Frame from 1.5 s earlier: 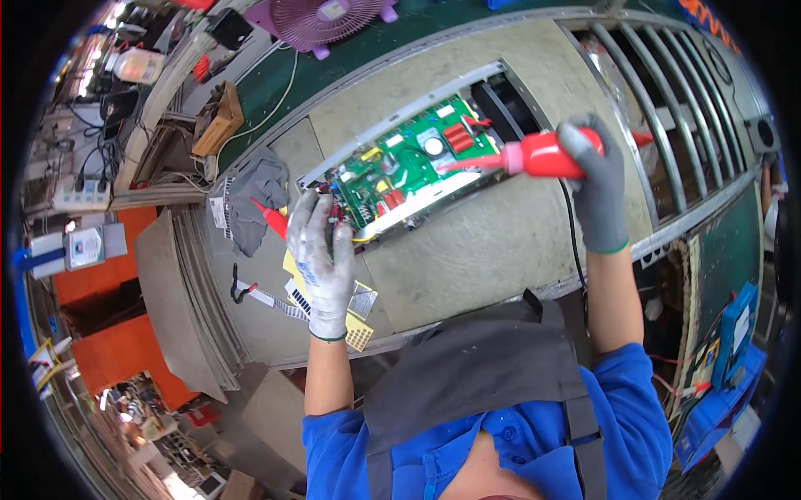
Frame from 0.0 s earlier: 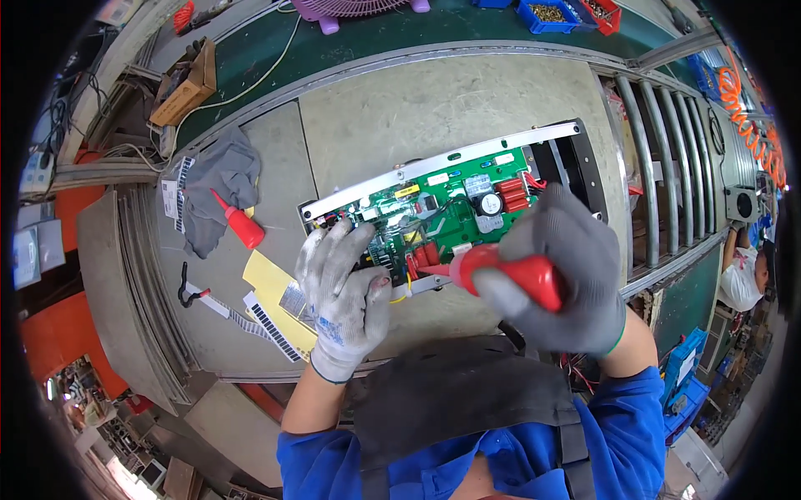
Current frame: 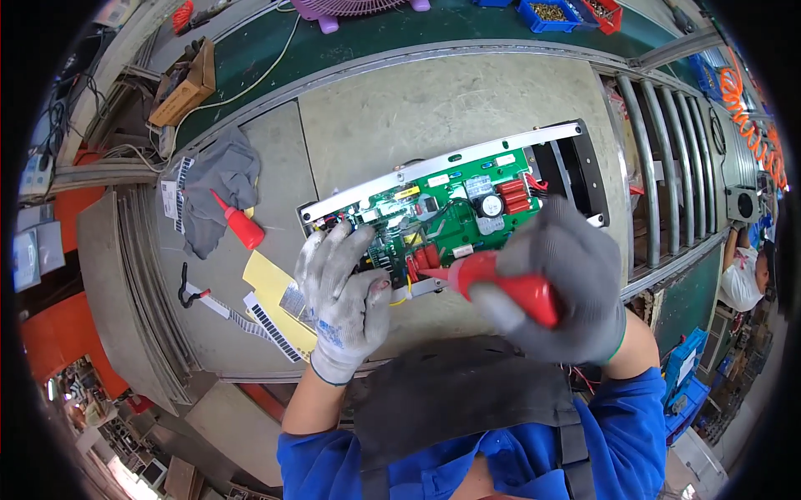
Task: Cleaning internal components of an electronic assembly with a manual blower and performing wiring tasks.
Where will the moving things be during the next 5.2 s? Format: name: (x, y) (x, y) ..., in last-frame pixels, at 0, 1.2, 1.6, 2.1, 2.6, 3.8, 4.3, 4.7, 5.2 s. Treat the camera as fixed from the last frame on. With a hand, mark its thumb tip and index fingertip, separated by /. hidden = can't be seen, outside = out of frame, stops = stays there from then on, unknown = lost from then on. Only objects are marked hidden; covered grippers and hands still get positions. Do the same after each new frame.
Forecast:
red squeeze bottle with long nozzle: (501, 282) (511, 270) (564, 217) (602, 231) (622, 281) (506, 388) (492, 383) (487, 389) (548, 284)
open electronic chassis with green circuit board: (451, 210) (452, 211) (445, 229) (449, 202) (496, 272) (476, 269) (477, 267) (476, 268) (471, 254)
left hand: (376, 282)/(378, 280) (324, 247)/(333, 228) (326, 241)/(326, 220) (326, 232)/(308, 191) (350, 328)/(323, 294) (355, 324)/(327, 293) (356, 325)/(327, 292) (356, 326)/(329, 292) (352, 314)/(316, 272)
right hand: (488, 292)/(514, 272) (516, 269)/(540, 232) (600, 209)/(564, 190) (641, 230)/(592, 218) (659, 297)/(627, 251) (498, 395)/(515, 385) (502, 404)/(488, 414) (491, 408)/(474, 405) (548, 309)/(545, 261)

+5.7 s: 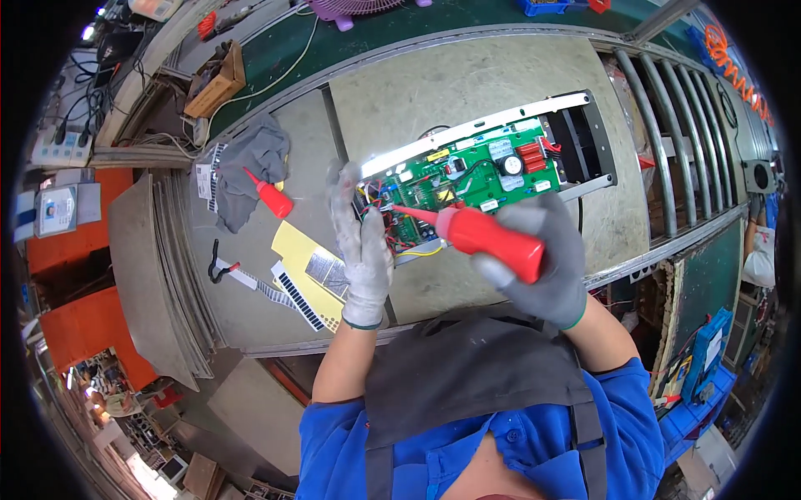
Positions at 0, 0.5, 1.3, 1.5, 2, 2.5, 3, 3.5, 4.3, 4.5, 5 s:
red squeeze bottle with long nozzle: (486, 240) (445, 246) (453, 246) (446, 247) (442, 257) (460, 255) (540, 192) (608, 187) (403, 132) (406, 131) (414, 134)
open electronic chassis with green circuit board: (478, 172) (487, 172) (487, 171) (488, 170) (487, 172) (488, 169) (475, 152) (469, 120) (461, 106) stops
left hand: (372, 213)/(351, 171) (380, 220)/(358, 176) (378, 220)/(356, 176) (378, 221)/(359, 175) (382, 217)/(362, 170) (378, 215)/(357, 172) (368, 188)/(351, 150) (358, 135)/(360, 109) (348, 54)/(358, 45) stops
right hand: (481, 259)/(503, 212) (454, 272)/(436, 249) (452, 263)/(447, 232) (445, 265)/(437, 238) (444, 271)/(436, 240) (454, 268)/(455, 235) (558, 196)/(555, 168) (641, 182)/(600, 167) (412, 151)/(395, 119) (415, 148)/(395, 121) (422, 152)/(407, 123)

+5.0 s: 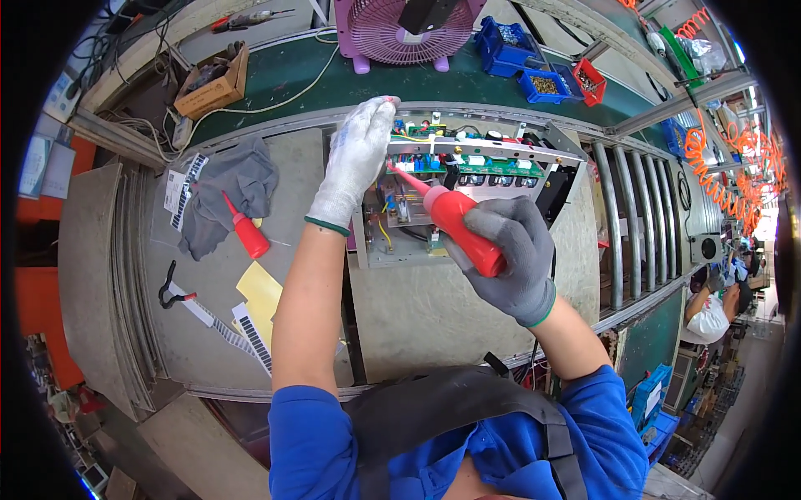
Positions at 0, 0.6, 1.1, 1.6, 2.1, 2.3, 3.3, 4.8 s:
red squeeze bottle with long nozzle: (461, 226) (467, 226) (470, 227) (477, 224) (495, 227) (471, 228) (600, 307) (486, 277)
open electronic chassis with green circuit board: (466, 185) (462, 186) (463, 186) (461, 184) (461, 184) (464, 183) (432, 224) (459, 201)
left hand: (386, 109)/(392, 103) (381, 110)/(390, 106) (379, 110)/(389, 106) (380, 112)/(389, 105) (385, 102)/(394, 93) (385, 102)/(393, 92) (366, 277)/(355, 277) (399, 115)/(412, 101)
right hand: (456, 241)/(466, 219) (460, 240)/(477, 219) (463, 242)/(482, 223) (466, 236)/(491, 213) (494, 224)/(515, 207) (464, 237)/(484, 214) (613, 312)/(599, 296) (480, 280)/(506, 267)

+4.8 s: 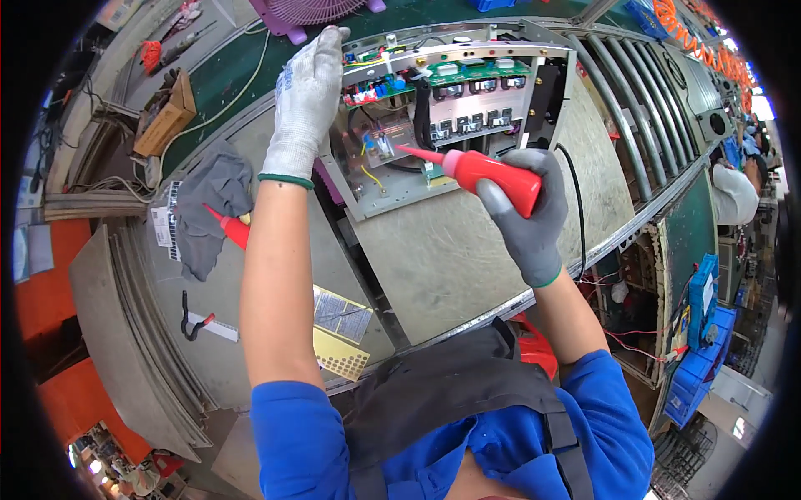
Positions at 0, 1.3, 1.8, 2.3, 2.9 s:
red squeeze bottle with long nozzle: (491, 179) (457, 166) (455, 167) (486, 151) (491, 179)
left hand: (333, 50)/(343, 33) (311, 26)/(334, 34) (310, 28)/(328, 35) (321, 22)/(336, 27) (321, 16)/(336, 32)
right hand: (485, 185)/(510, 160) (442, 168)/(466, 148) (443, 170)/(463, 152) (494, 150)/(506, 138) (482, 179)/(503, 164)

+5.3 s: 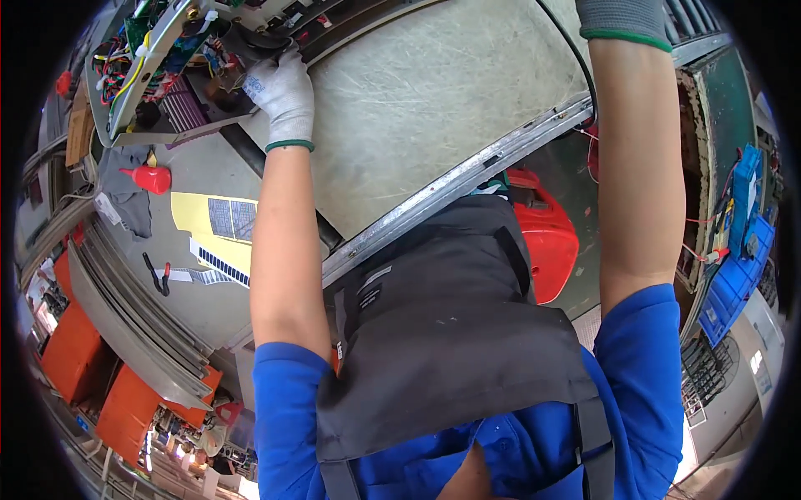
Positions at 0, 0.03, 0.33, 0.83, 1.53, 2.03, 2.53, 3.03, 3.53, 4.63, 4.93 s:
open electronic chassis with green circuit board: (225, 44) (226, 43) (231, 38) outside outside outside hidden hidden outside outside outside
left hand: (287, 42)/(292, 55) (286, 39)/(293, 50) (307, 38)/(298, 49) (191, 136)/(164, 114) unknown

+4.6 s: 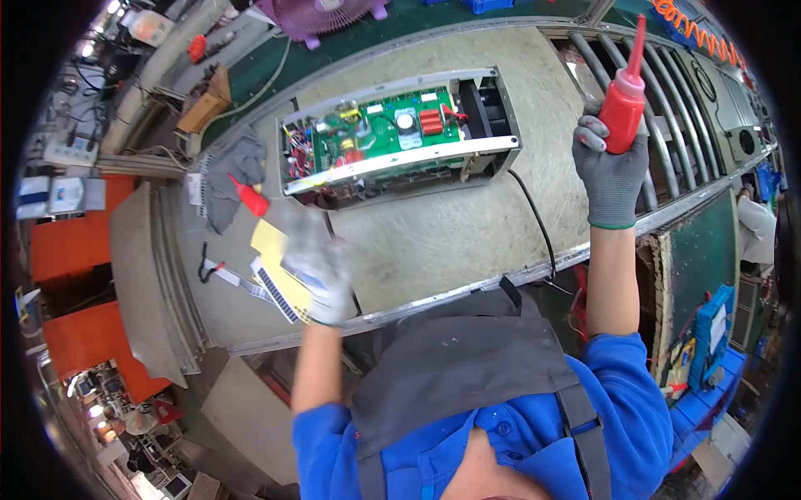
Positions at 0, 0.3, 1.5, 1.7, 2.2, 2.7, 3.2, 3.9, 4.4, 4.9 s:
red squeeze bottle with long nozzle: (622, 110) (599, 99) (237, 233) (228, 241) (234, 237) (247, 278) (322, 275) (296, 246) (254, 228) (253, 234)
gray cloth rag: (230, 175) (230, 175) (230, 175) (230, 175) (230, 175) (230, 175) (230, 175) (230, 175) (203, 179) (211, 177)
left hand: (338, 228)/(331, 203) (445, 245)/(439, 222) (249, 226)/(225, 227) (249, 236)/(225, 240) (237, 238)/(225, 223) (251, 283)/(241, 261) (325, 293)/(310, 256) (223, 230)/(214, 234) (221, 218)/(219, 214) (220, 214)/(214, 214)
right hand: (640, 116)/(606, 96) (622, 117)/(576, 93) (496, 260)/(500, 248) (480, 251)/(483, 240) (400, 284)/(406, 272) (346, 283)/(349, 264) (319, 304)/(312, 254) (301, 257)/(289, 233) (256, 240)/(261, 222) (254, 249)/(258, 229)

